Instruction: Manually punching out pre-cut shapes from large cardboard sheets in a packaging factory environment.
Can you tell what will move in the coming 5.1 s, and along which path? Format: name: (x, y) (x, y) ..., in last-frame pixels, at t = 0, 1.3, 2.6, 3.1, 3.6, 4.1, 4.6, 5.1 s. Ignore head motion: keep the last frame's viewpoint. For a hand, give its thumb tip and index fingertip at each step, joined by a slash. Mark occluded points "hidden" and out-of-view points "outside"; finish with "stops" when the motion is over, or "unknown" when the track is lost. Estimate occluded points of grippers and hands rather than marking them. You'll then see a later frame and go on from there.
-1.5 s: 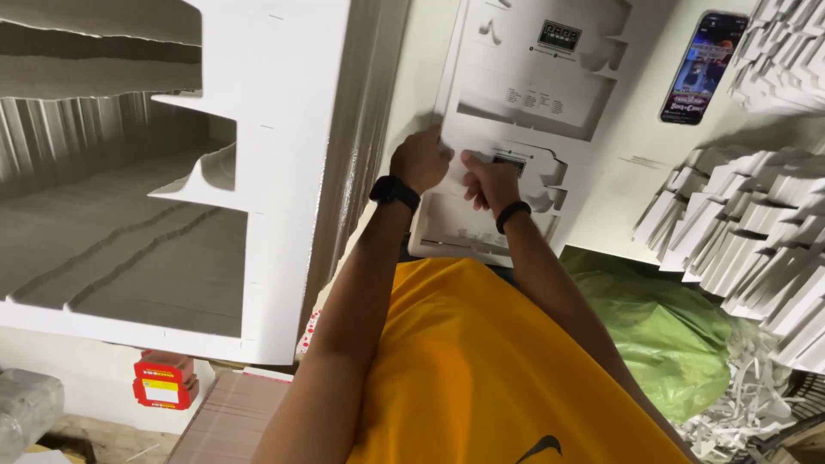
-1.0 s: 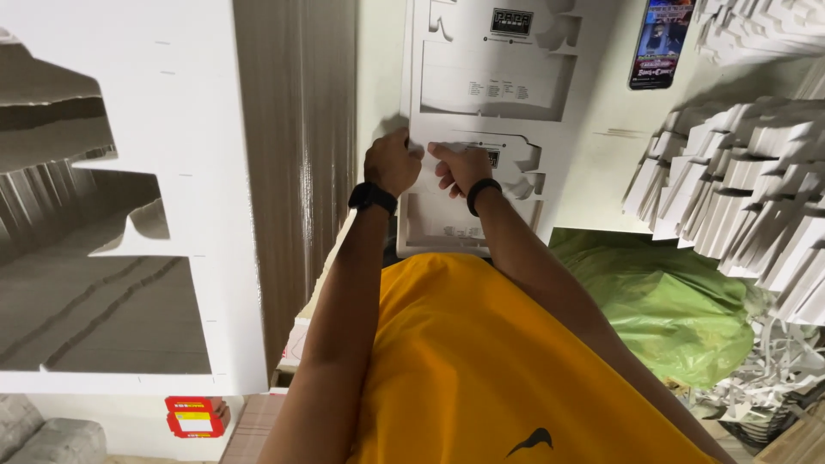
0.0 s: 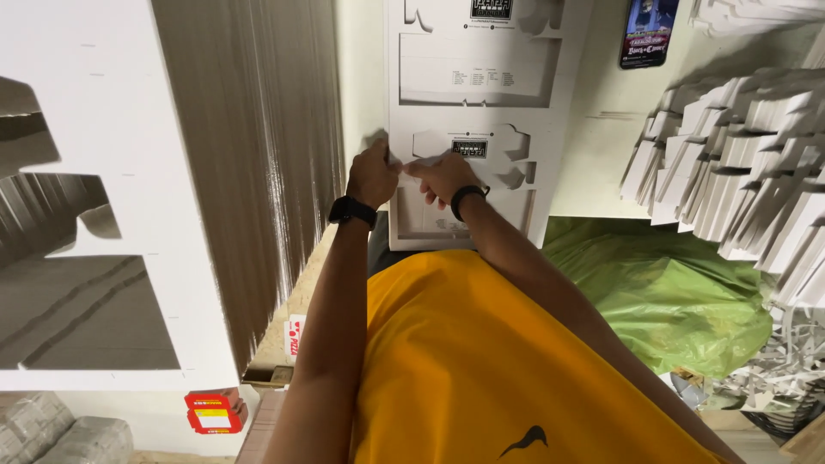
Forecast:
white die-cut cardboard frame: (473, 116) (474, 123) (472, 118) (477, 115) (497, 108) (522, 108) (557, 138) (604, 262)
left hand: (401, 165)/(390, 158) (391, 169)/(382, 159) (404, 174)/(379, 165) (409, 174)/(388, 162) (443, 172)/(415, 164) (470, 184)/(447, 152) (426, 196)/(405, 158) (487, 260)/(443, 175)
right hand: (404, 169)/(418, 190) (407, 173)/(419, 191) (410, 169)/(409, 187) (427, 213)/(443, 220) (451, 192)/(453, 192) (553, 132)/(568, 100) (627, 172)/(670, 135) (708, 281)/(731, 286)

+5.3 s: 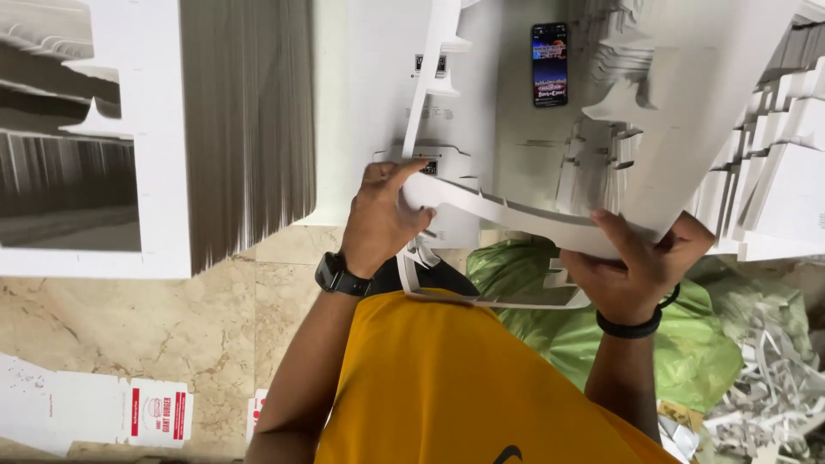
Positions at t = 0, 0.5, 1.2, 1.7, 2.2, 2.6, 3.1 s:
white die-cut cardboard frame: (526, 219) (504, 183) (343, 1) outside outside outside outside
left hand: (432, 214)/(424, 161) (420, 214)/(419, 171) (46, 55)/(69, 4) outside outside outside outside
right hand: (590, 234)/(597, 219) (565, 215)/(595, 182) (456, 61)/outside outside (98, 14)/outside (106, 19)/outside (130, 27)/outside

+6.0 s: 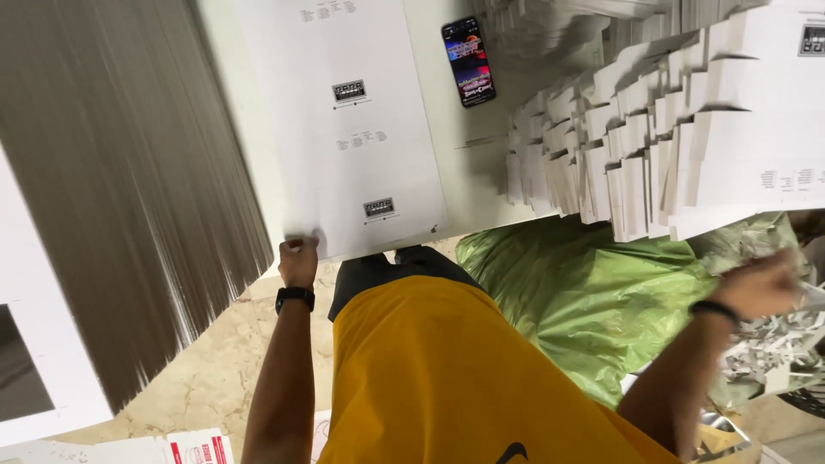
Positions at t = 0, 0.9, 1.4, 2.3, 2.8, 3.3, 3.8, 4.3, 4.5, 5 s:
white pre-cut cardboard sheets with black logos: (349, 93) (352, 101) (359, 132) (365, 136) (365, 141) (365, 142) (363, 139) (358, 134) (352, 134) (358, 127)
left hand: (316, 235)/(304, 242) (330, 247)/(313, 239) (361, 289)/(320, 270) (362, 293)/(335, 277) (356, 293)/(328, 274) (351, 273)/(337, 262) (332, 207)/(323, 210) (332, 203)/(319, 206) (331, 206)/(316, 209) (350, 207)/(333, 218)
right hand: (788, 250)/(759, 259) (445, 218)/(456, 203) (446, 250)/(461, 229) (468, 254)/(468, 214) (462, 266)/(453, 221) (469, 226)/(476, 216) (477, 222)/(480, 220) (343, 216)/(354, 224) (333, 215)/(344, 222) (343, 211)/(351, 217)

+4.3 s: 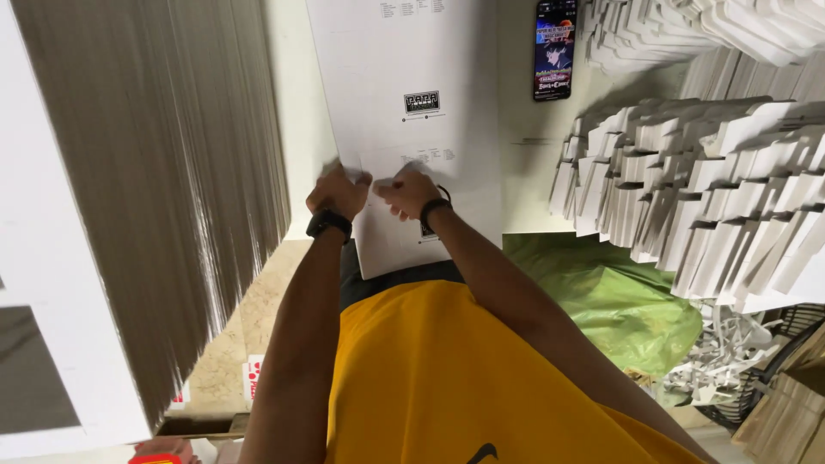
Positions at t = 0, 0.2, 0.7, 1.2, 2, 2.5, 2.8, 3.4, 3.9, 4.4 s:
left hand: (370, 174)/(351, 172) (367, 176)/(346, 172) (392, 184)/(371, 193) (370, 214)/(342, 201) (369, 232)/(358, 226) (385, 261)/(375, 262) (369, 241)/(357, 251) (389, 234)/(375, 249) (379, 239)/(366, 252) (400, 241)/(363, 259)
right hand: (380, 191)/(389, 201) (373, 191)/(381, 199) (379, 184)/(387, 193) (375, 184)/(385, 193) (399, 226)/(409, 243) (424, 216)/(431, 222) (414, 231)/(410, 194) (408, 241)/(398, 178) (410, 243)/(398, 182) (388, 246)/(405, 177)

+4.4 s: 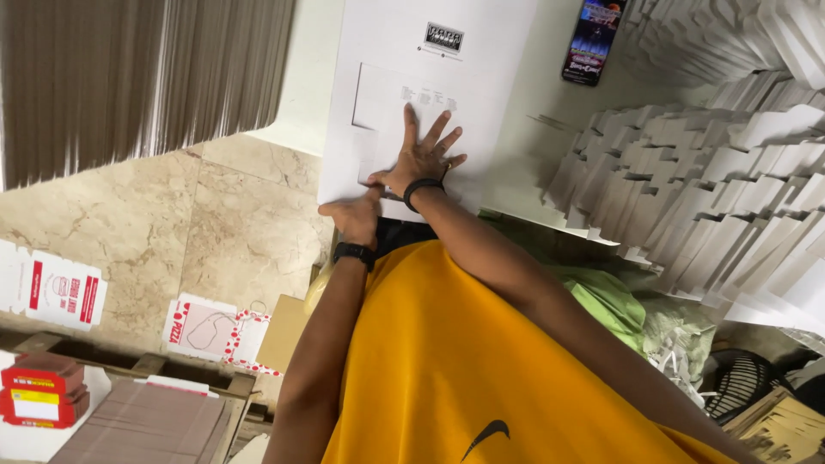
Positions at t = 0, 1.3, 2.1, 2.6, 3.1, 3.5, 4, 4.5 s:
left hand: (384, 184)/(339, 193) (357, 152)/(347, 144) (357, 158)/(345, 148) (378, 144)/(352, 136) (382, 140)/(354, 134) (385, 147)/(350, 134) (382, 153)/(359, 155) (385, 159)/(363, 159)
right hand: (371, 180)/(410, 109) (370, 148)/(436, 95) (373, 153)/(435, 100) (379, 141)/(436, 101) (390, 122)/(432, 107) (380, 162)/(402, 179) (387, 176)/(399, 186) (395, 179)/(401, 184)

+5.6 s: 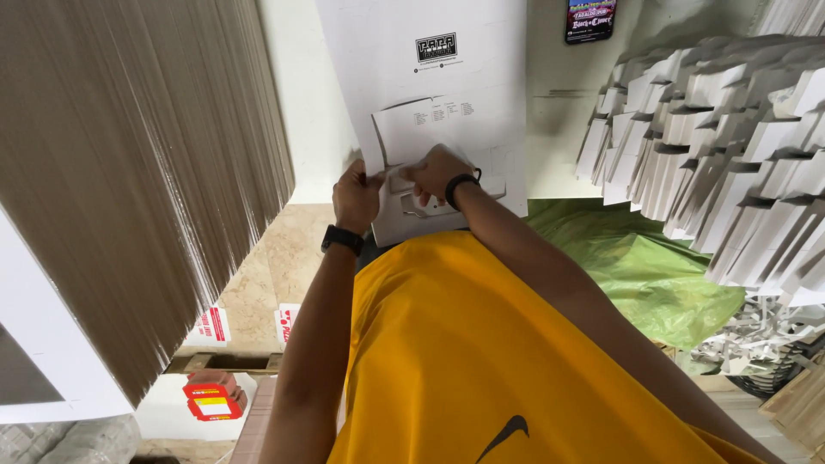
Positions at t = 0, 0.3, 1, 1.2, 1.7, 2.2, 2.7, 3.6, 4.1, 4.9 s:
left hand: (382, 176)/(373, 181) (388, 180)/(376, 190) (383, 185)/(367, 177) (380, 180)/(358, 171) (392, 180)/(353, 167) (397, 184)/(364, 175) (389, 183)/(351, 176) (393, 185)/(365, 178) (392, 179)/(364, 177) (389, 182)/(372, 177)
right hand: (400, 174)/(415, 195) (403, 177)/(415, 197) (406, 188)/(414, 197) (396, 185)/(411, 194) (394, 188)/(412, 195) (404, 186)/(413, 191) (398, 186)/(411, 194) (405, 179)/(418, 195) (406, 167)/(412, 192) (398, 152)/(409, 188)

